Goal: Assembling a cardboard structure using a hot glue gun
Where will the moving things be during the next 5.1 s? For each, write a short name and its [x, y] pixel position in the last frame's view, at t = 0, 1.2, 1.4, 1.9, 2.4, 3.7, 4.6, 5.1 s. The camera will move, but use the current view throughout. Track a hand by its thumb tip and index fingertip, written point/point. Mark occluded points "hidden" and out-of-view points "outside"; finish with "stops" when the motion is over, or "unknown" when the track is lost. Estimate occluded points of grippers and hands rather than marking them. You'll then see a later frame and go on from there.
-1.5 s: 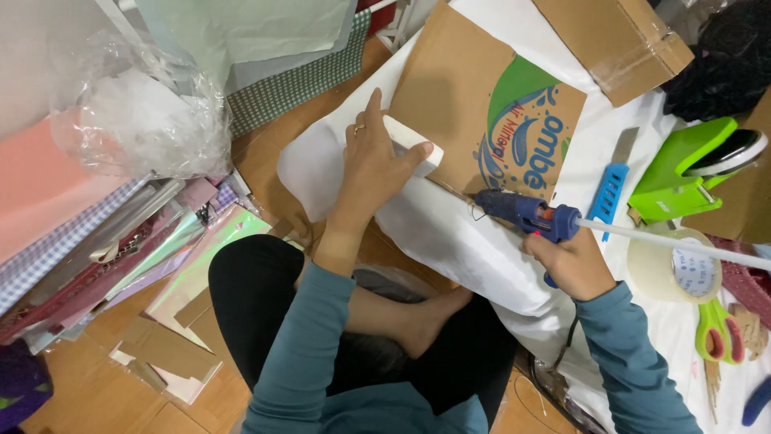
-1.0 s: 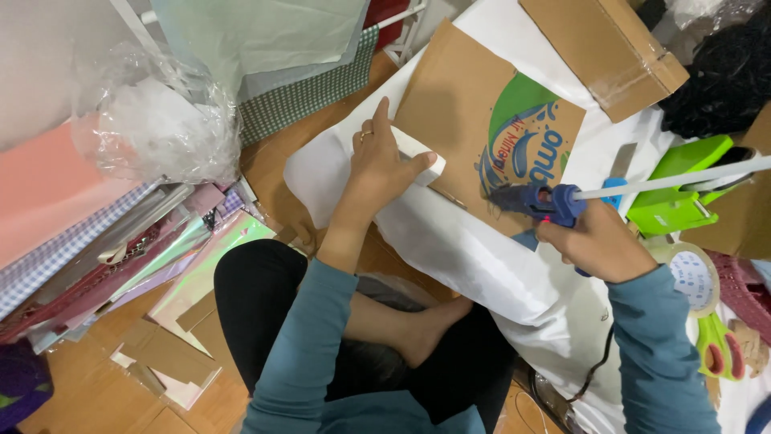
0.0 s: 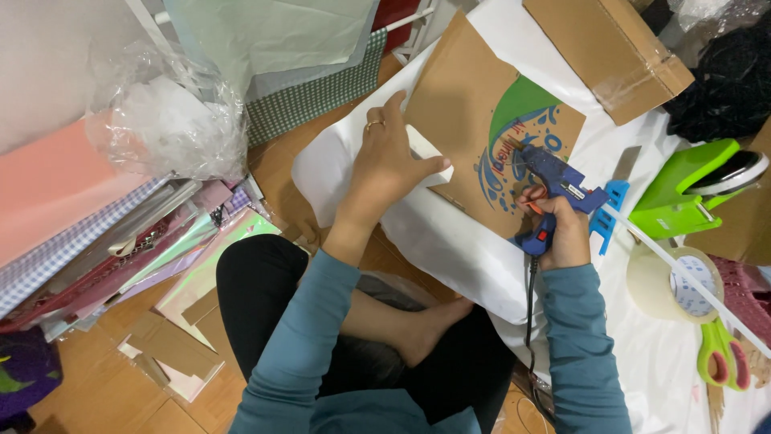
blue hot glue gun: [557, 181] [552, 180] [555, 180] [556, 180] [555, 179] [525, 230] [575, 141] [564, 127]
printed cardboard sheet: [494, 127] [517, 145] [519, 144] [520, 141] [522, 140] [531, 142] [525, 137] [522, 116]
long white glue stick: [684, 277] [685, 280] [686, 280] [684, 279] [682, 276] [682, 270] [743, 257] [663, 239]
left hand: [445, 167]/[400, 96] [443, 155]/[493, 111] [453, 156]/[493, 114] [482, 160]/[468, 121] [486, 165]/[482, 114] [490, 169]/[494, 121] [487, 168]/[502, 112] [514, 164]/[509, 150]
right hand: [537, 197]/[533, 194] [535, 197]/[529, 193] [536, 196]/[530, 194] [535, 197]/[529, 195] [538, 203]/[533, 198] [519, 259]/[512, 255] [570, 150]/[580, 151] [569, 144]/[565, 139]

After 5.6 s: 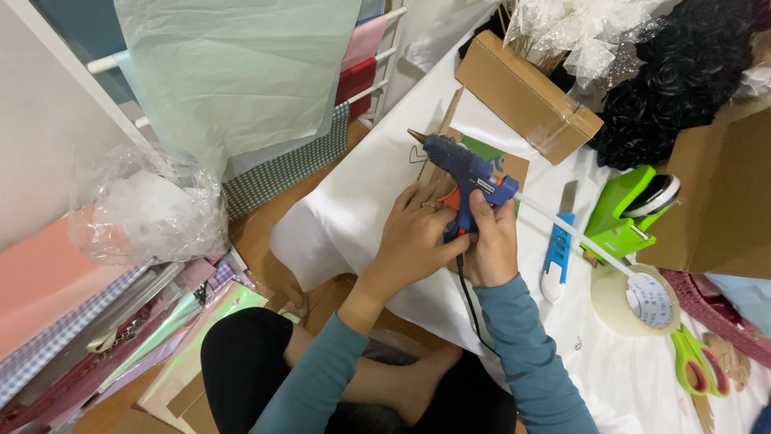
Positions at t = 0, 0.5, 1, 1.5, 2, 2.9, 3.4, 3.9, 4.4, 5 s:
blue hot glue gun: [467, 171] [468, 172] [475, 176] [550, 179] [550, 250] [489, 265] [501, 272] [522, 283] [523, 287] [531, 292]
printed cardboard sheet: [464, 181] [481, 205] [460, 188] [466, 183] [466, 193] [465, 190] [467, 191] stops
long white glue stick: [578, 237] [631, 263] [575, 256] [646, 290] [667, 288] [619, 271] [632, 285] [650, 300] [652, 303] [657, 313]
left hand: [480, 237]/[458, 224] [482, 235]/[457, 221] [474, 236]/[454, 216] [478, 255]/[456, 226] [467, 216]/[441, 166] [473, 221]/[439, 167] stops
right hand: [479, 190]/[486, 171] [556, 211]/[557, 219] [459, 207]/[463, 188] [524, 193]/[524, 194] [536, 278]/[527, 273] [489, 288]/[489, 295] [503, 297]/[508, 310] [522, 307]/[523, 313] [528, 315]/[522, 316] [535, 319]/[531, 327]

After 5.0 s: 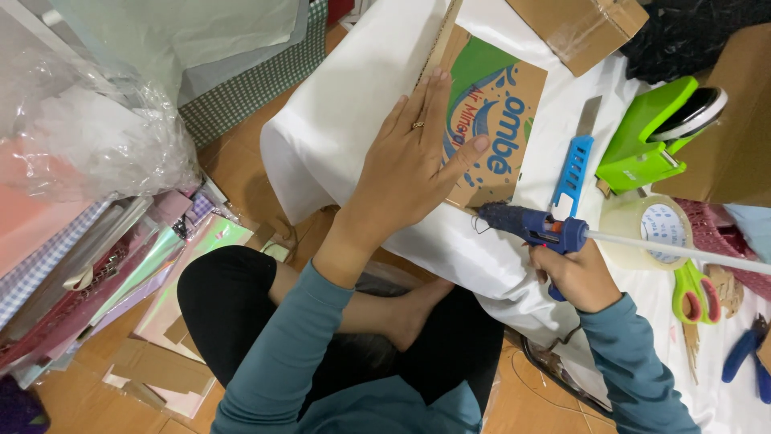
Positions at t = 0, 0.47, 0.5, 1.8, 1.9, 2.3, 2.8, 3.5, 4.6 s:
blue hot glue gun: [536, 227] [555, 236] [555, 236] [554, 194] [554, 193] [555, 191] [558, 191] [569, 187] [610, 146]
printed cardboard sheet: [484, 111] [485, 110] [486, 111] [491, 125] [490, 125] [490, 107] [493, 105] [494, 110] [504, 106]
long white glue stick: [677, 251] [691, 259] [692, 259] [683, 278] [684, 278] [688, 284] [686, 294] [674, 307] [682, 273]
left hand: [484, 150]/[445, 77] [483, 148]/[444, 77] [484, 148]/[443, 77] [452, 157]/[459, 95] [460, 160]/[464, 94] [490, 169]/[480, 113] [495, 181]/[492, 132] [494, 189]/[500, 138] [534, 143]/[517, 152]
right hand: [538, 255]/[533, 263] [556, 266]/[557, 274] [558, 266]/[560, 276] [537, 211]/[538, 207] [532, 206]/[534, 208] [529, 200]/[529, 197] [532, 208]/[528, 185] [539, 204]/[534, 193] [593, 165]/[579, 148]

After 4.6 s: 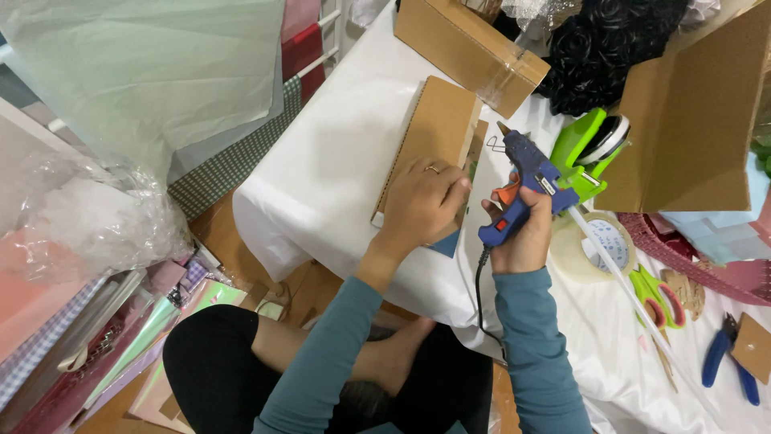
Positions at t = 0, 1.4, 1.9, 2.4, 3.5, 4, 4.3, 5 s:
blue hot glue gun: [536, 172] [516, 154] [488, 148] [483, 147] [550, 226] [491, 272] [489, 273] [505, 276]
long white glue stick: [620, 277] [599, 275] [602, 250] [593, 263] [669, 310] [635, 324] [632, 318] [638, 318]
left hand: [468, 178]/[457, 188] [492, 226]/[462, 216] [473, 214]/[461, 189] [472, 213]/[458, 193] [432, 195]/[458, 160] [452, 200]/[450, 162] [446, 203]/[453, 161] [445, 202]/[453, 161]
right hand: [524, 190]/[512, 178] [512, 173]/[499, 170] [555, 192]/[551, 197] [532, 190]/[544, 196] [514, 246]/[518, 235] [490, 296]/[486, 294] [491, 295]/[486, 297] [502, 296]/[499, 307]

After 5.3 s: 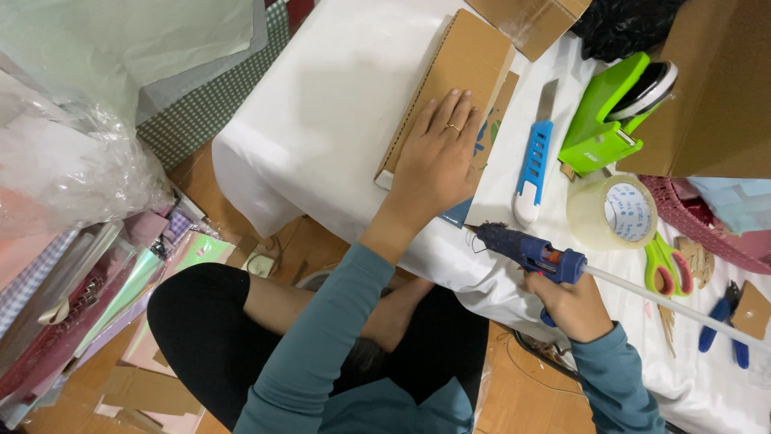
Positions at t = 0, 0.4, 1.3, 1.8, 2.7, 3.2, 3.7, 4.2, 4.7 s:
blue hot glue gun: [534, 253] [528, 252] [522, 229] [518, 226] [529, 232] [530, 200] [542, 184] [547, 168] [548, 159]
printed cardboard sheet: [455, 96] [456, 97] [451, 114] stops
long white glue stick: [677, 307] [676, 307] [670, 276] [672, 273] [675, 303] [684, 253] [688, 237] [696, 232] [700, 219]
left hand: [462, 161]/[477, 113] [461, 161]/[477, 114] [446, 154]/[466, 130] [445, 153]/[466, 129] [448, 150]/[466, 129] [439, 157]/[460, 128] stops
right hand: [527, 275]/[526, 287] [527, 278]/[521, 288] [494, 260]/[493, 266] [498, 256]/[496, 268] [502, 260]/[501, 266] [508, 224]/[508, 232] [520, 211]/[528, 215] [518, 190]/[527, 195] [527, 186]/[529, 193]

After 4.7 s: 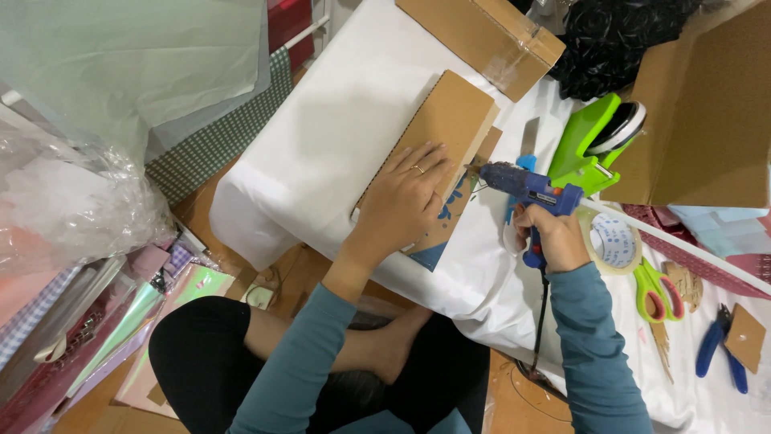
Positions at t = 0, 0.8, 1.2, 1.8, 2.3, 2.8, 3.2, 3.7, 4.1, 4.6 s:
blue hot glue gun: [532, 189] [542, 163] [549, 154] [548, 146] [556, 128] [580, 156] outside [706, 314] [691, 326] [691, 326]
long white glue stick: [675, 242] [676, 213] [679, 211] [672, 194] [675, 173] [698, 217] outside outside [758, 368] [734, 370]
left hand: [432, 192]/[451, 161] [432, 192]/[450, 162] [432, 192]/[451, 162] [433, 192]/[451, 163] [432, 193]/[451, 163] [433, 193]/[450, 165] [435, 195]/[454, 171] [431, 192]/[444, 163] [435, 189]/[447, 166] [433, 188]/[435, 160]
right hand: [514, 214]/[517, 221] [522, 192]/[525, 196] [529, 178]/[527, 182] [529, 173]/[533, 182] [534, 156]/[535, 163] [558, 176]/[556, 186] outside/[740, 319] [700, 310]/[697, 338] [723, 311]/[734, 324] [476, 237]/[474, 214]

